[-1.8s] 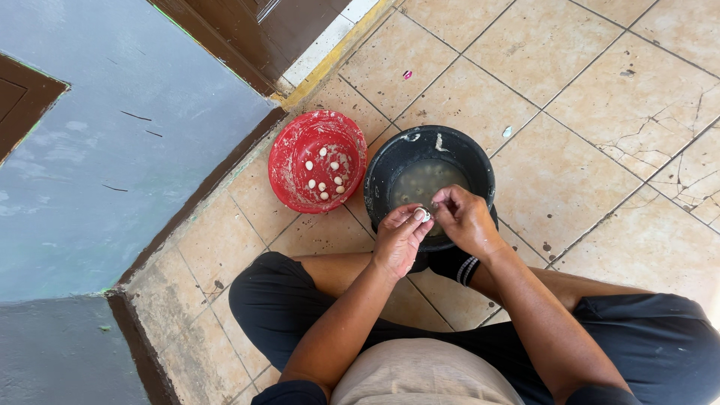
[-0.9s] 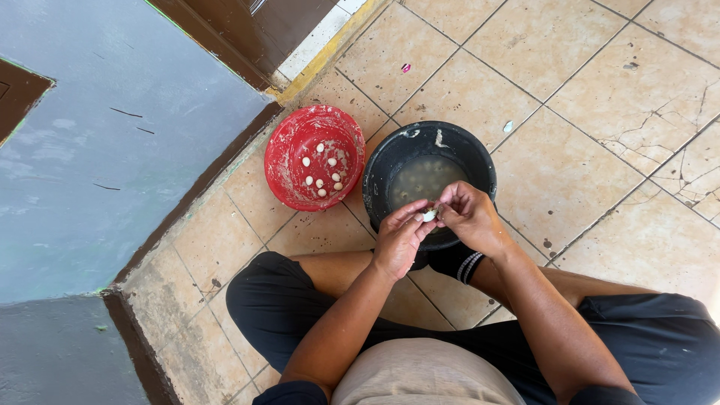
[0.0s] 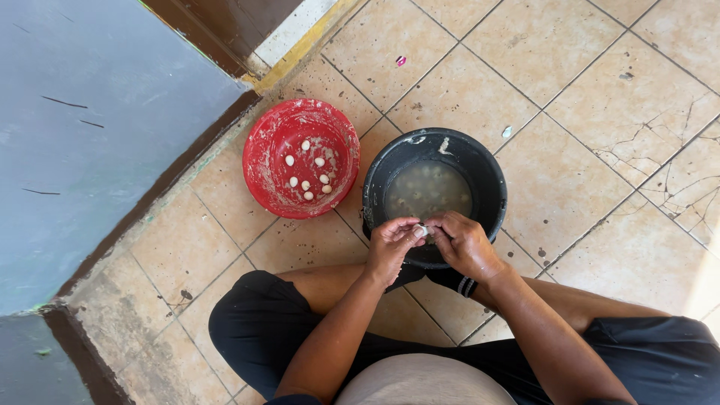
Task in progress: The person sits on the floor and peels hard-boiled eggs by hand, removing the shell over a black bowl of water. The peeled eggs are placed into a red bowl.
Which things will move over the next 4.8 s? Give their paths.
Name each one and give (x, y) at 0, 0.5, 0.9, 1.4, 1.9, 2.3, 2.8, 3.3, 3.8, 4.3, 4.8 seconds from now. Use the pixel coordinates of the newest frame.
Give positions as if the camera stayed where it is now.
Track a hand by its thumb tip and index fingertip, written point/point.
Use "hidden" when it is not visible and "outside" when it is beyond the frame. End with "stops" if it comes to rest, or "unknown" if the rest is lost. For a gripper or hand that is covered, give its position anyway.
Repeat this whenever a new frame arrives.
small boiled quail egg: (420, 232) (425, 228) (402, 218) (380, 213) (386, 217) (371, 202) (284, 181) stops
left hand: (420, 230)/(420, 222) (420, 235)/(425, 219) (396, 222)/(401, 205) (377, 216)/(376, 192) (386, 226)/(386, 197) (370, 205)/(369, 188) (302, 171)/(294, 164) (418, 221)/(422, 194) (416, 237)/(415, 223) (410, 232)/(410, 219) (427, 232)/(427, 215)
right hand: (432, 231)/(428, 224) (439, 219)/(439, 214) (459, 210)/(456, 206) (411, 227)/(409, 219) (397, 219)/(394, 209) (445, 215)/(437, 206) (420, 190)/(407, 182) (431, 223)/(429, 212) (425, 257)/(423, 255) (426, 256)/(418, 249) (438, 225)/(436, 222)

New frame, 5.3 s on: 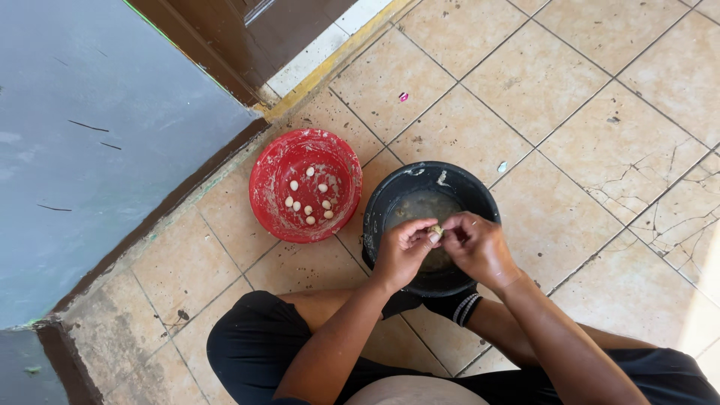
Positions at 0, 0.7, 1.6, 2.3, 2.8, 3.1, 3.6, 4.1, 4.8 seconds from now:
right hand: (448, 232)/(447, 228) (454, 240)/(454, 232) (452, 238)/(452, 230) (453, 237)/(452, 236) (448, 245)/(447, 238) (447, 241)/(453, 236) (450, 238)/(447, 229) (465, 224)/(457, 216) (452, 230)/(448, 223)

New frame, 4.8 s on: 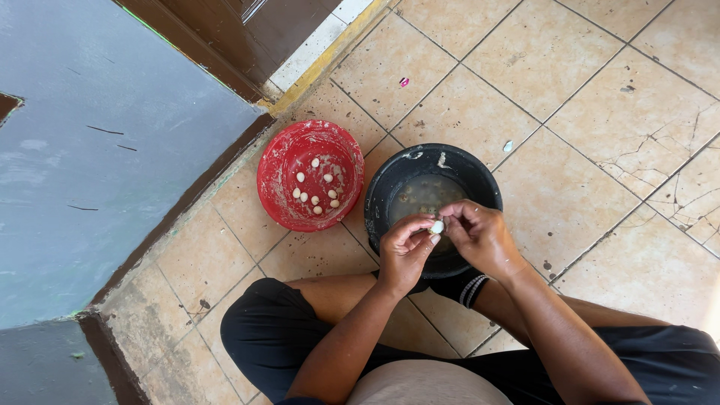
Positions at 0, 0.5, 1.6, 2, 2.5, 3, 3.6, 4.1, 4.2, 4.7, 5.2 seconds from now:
small boiled quail egg: (436, 227) (426, 220) (418, 221) (426, 222) stops
left hand: (437, 236)/(435, 223) (423, 229)/(420, 212) (412, 226)/(414, 211) (419, 228)/(421, 215) (420, 230)/(423, 217) (421, 232)/(424, 212) (427, 238)/(421, 223) (427, 237)/(426, 219) stops
right hand: (446, 220)/(443, 213) (457, 212)/(451, 207) (454, 213)/(451, 205) (439, 225)/(435, 216) (441, 221)/(441, 215) (446, 220)/(439, 219) (436, 232)/(435, 226) (442, 224)/(444, 217) (447, 219)/(446, 209) (433, 229)/(433, 221) (455, 209)/(449, 204)

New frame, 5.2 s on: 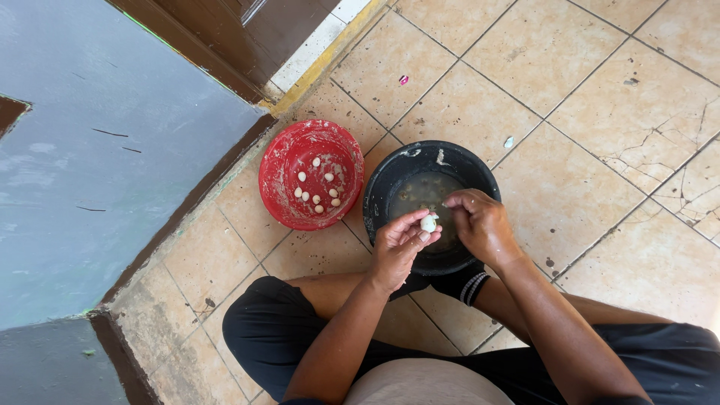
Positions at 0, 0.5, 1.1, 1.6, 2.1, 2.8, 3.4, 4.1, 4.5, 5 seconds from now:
small boiled quail egg: (429, 224) (427, 223) (428, 225) (428, 227) (419, 227) (420, 225) (426, 230) (418, 227) (422, 242) (354, 209)
left hand: (426, 234)/(428, 215) (430, 233)/(427, 216) (430, 232)/(429, 216) (425, 230)/(429, 215) (423, 231)/(414, 220) (413, 228)/(421, 213) (425, 232)/(428, 221) (411, 229)/(422, 210) (421, 241)/(432, 223) (309, 194)/(303, 191)
right hand: (456, 206)/(450, 201) (435, 221)/(434, 213) (437, 222)/(438, 213) (447, 220)/(443, 216) (429, 231)/(430, 223) (457, 203)/(458, 199) (432, 229)/(437, 224) (449, 213)/(450, 205) (436, 229)/(430, 223) (417, 220)/(403, 213)

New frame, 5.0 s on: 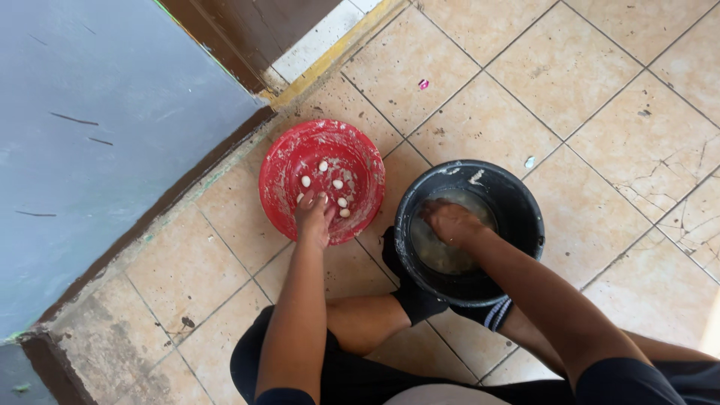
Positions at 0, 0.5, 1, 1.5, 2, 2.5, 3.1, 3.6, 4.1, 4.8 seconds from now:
small boiled quail egg: (379, 213) (323, 188) stops
small boiled quail egg: hidden hidden (467, 233) (453, 224) (465, 231) (465, 231) (463, 229) (457, 228) (466, 231) (466, 237)
left hand: (323, 194)/(314, 190) (390, 198)/(388, 185) (463, 243)/(465, 224) (454, 231)/(454, 213) (461, 238)/(458, 221) (458, 233)/(460, 218) (456, 232)/(460, 220) (453, 226)/(455, 220) (462, 231)/(458, 223) (459, 236)/(467, 225)
right hand: (436, 225)/(421, 217) (450, 250)/(440, 239) (472, 227)/(460, 229) (488, 219)/(486, 213) (475, 233)/(476, 226) (486, 225)/(486, 219) (478, 231)/(475, 227) (486, 228)/(484, 219) (479, 231)/(482, 225) (490, 223)/(487, 219)

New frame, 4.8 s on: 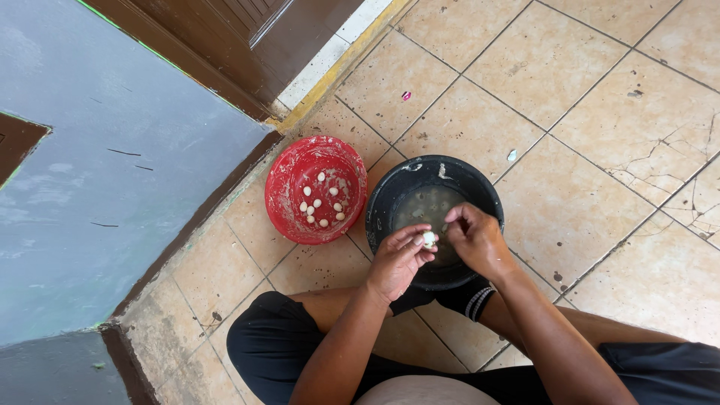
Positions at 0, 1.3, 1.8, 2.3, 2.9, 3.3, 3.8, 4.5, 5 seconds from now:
small boiled quail egg: (429, 239) (427, 225) (418, 228) (428, 233) (428, 232) (410, 231) (421, 232) (429, 238) (433, 253)
left hand: (421, 238)/(430, 227) (423, 234)/(424, 215) (411, 230)/(413, 216) (429, 242)/(425, 228) (422, 238)/(426, 220) (404, 228)/(411, 220) (421, 236)/(420, 221) (420, 239)/(427, 223) (438, 261)/(439, 243)
right hand: (454, 225)/(451, 220) (438, 230)/(438, 226) (447, 227)/(443, 219) (435, 231)/(432, 225) (440, 231)/(438, 229) (452, 215)/(452, 209) (429, 234)/(428, 226) (449, 232)/(451, 225) (443, 257)/(441, 247)

